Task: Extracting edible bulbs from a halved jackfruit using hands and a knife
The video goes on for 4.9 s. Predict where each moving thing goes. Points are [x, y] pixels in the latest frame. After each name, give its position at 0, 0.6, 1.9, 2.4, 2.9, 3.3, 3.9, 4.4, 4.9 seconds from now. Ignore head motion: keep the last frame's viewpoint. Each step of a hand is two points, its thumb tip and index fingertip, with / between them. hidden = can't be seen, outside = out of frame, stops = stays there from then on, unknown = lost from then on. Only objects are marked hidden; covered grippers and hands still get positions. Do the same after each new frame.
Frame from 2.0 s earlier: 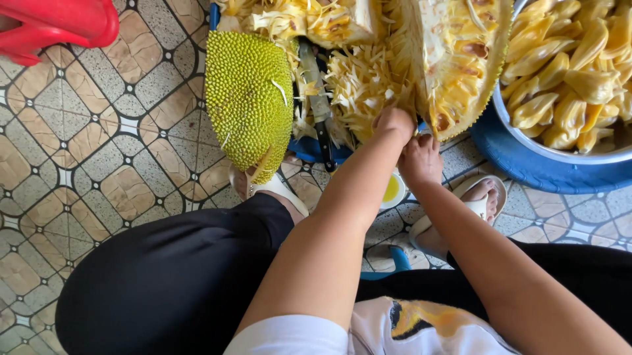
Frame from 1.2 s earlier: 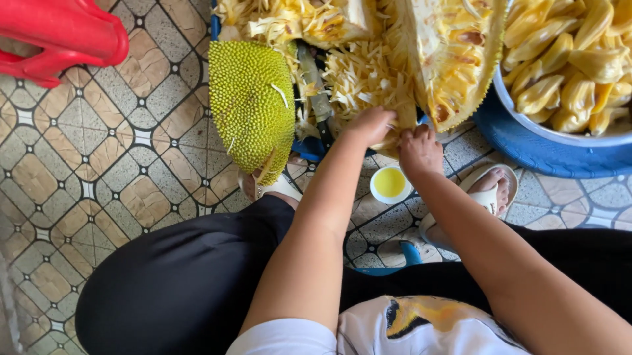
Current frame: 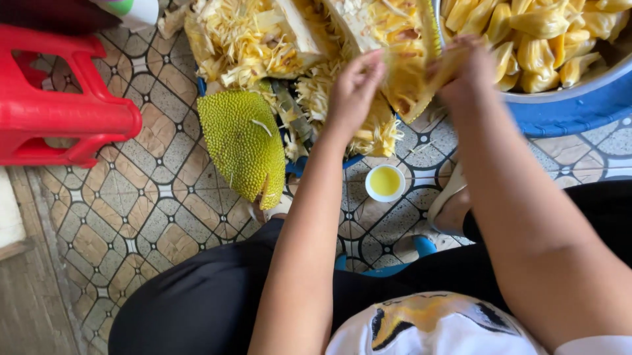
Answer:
yellow jackfruit bulb: hidden hidden [348, 110] [381, 99] [380, 104] [392, 97] [385, 87] [391, 75] [396, 63]
left hand: [381, 65]/[383, 52] [358, 143]/[362, 137] [345, 96]/[347, 93] [375, 84]/[375, 62] [375, 87]/[370, 89] [380, 91]/[386, 107] [360, 73]/[370, 91] [379, 82]/[373, 100] [337, 59]/[347, 79]
right hand: [454, 52]/[453, 40] [368, 138]/[371, 132] [369, 138]/[369, 137] [391, 91]/[385, 65] [387, 97]/[387, 63] [395, 85]/[393, 57] [393, 91]/[394, 57] [376, 84]/[371, 72] [383, 76]/[382, 50]

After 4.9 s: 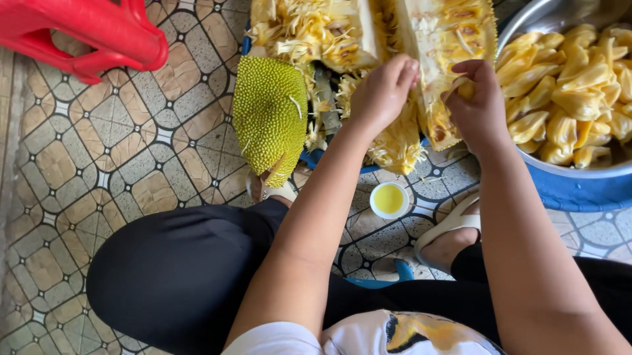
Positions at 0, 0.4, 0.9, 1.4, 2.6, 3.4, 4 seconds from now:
black-handled kitchen knife: [327, 114] [327, 114] [327, 114] [327, 114] [329, 99] [375, 77] [387, 74]
yellow jackfruit bulb: [462, 89] [447, 91] hidden hidden hidden hidden hidden
left hand: [417, 63]/[414, 86] [436, 82]/[428, 95] [403, 56]/[417, 36] unknown
right hand: [445, 97]/[454, 72] [429, 100]/[442, 57] unknown

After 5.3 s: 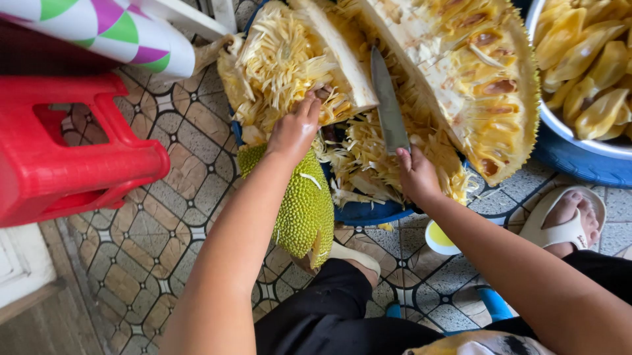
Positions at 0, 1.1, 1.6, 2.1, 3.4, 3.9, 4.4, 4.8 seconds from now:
black-handled kitchen knife: [395, 128] [380, 89] [374, 103] [375, 121] [373, 117] [407, 169] [358, 161] [360, 151]
left hand: [315, 129]/[316, 103] [314, 131]/[317, 106] [312, 133]/[317, 107] [313, 131]/[317, 106] [314, 135]/[316, 111] [323, 119]/[325, 103] [308, 111]/[313, 103] [307, 122]/[318, 100]
right hand: [400, 149]/[402, 163] [381, 122]/[385, 138] [377, 123]/[383, 132] [380, 138]/[380, 150] [386, 148]/[384, 141] [423, 193]/[423, 206] [373, 179]/[379, 185] [374, 171]/[392, 183]

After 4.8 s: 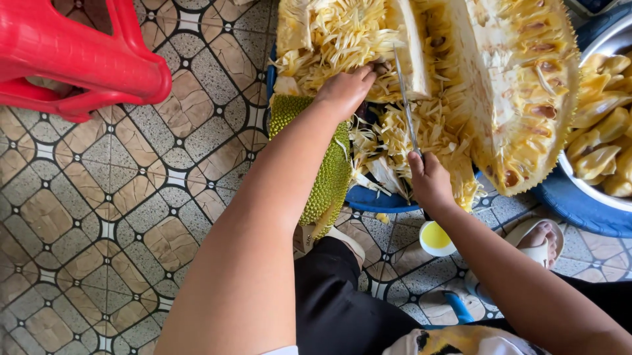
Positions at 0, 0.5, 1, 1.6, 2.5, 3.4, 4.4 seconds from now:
black-handled kitchen knife: [412, 128] [408, 100] [404, 93] [417, 133] [410, 109] [412, 133] [417, 121]
left hand: [355, 89]/[372, 72] [354, 91]/[370, 81] [353, 96]/[371, 84] [353, 95]/[372, 82] [396, 69]/[383, 76] [409, 92]/[390, 78] [364, 77]/[369, 64]
right hand: [412, 154]/[418, 172] [401, 129]/[407, 140] [404, 124]/[412, 137] [416, 154]/[421, 167] [409, 131]/[406, 144] [409, 151]/[406, 167] [417, 148]/[419, 160]

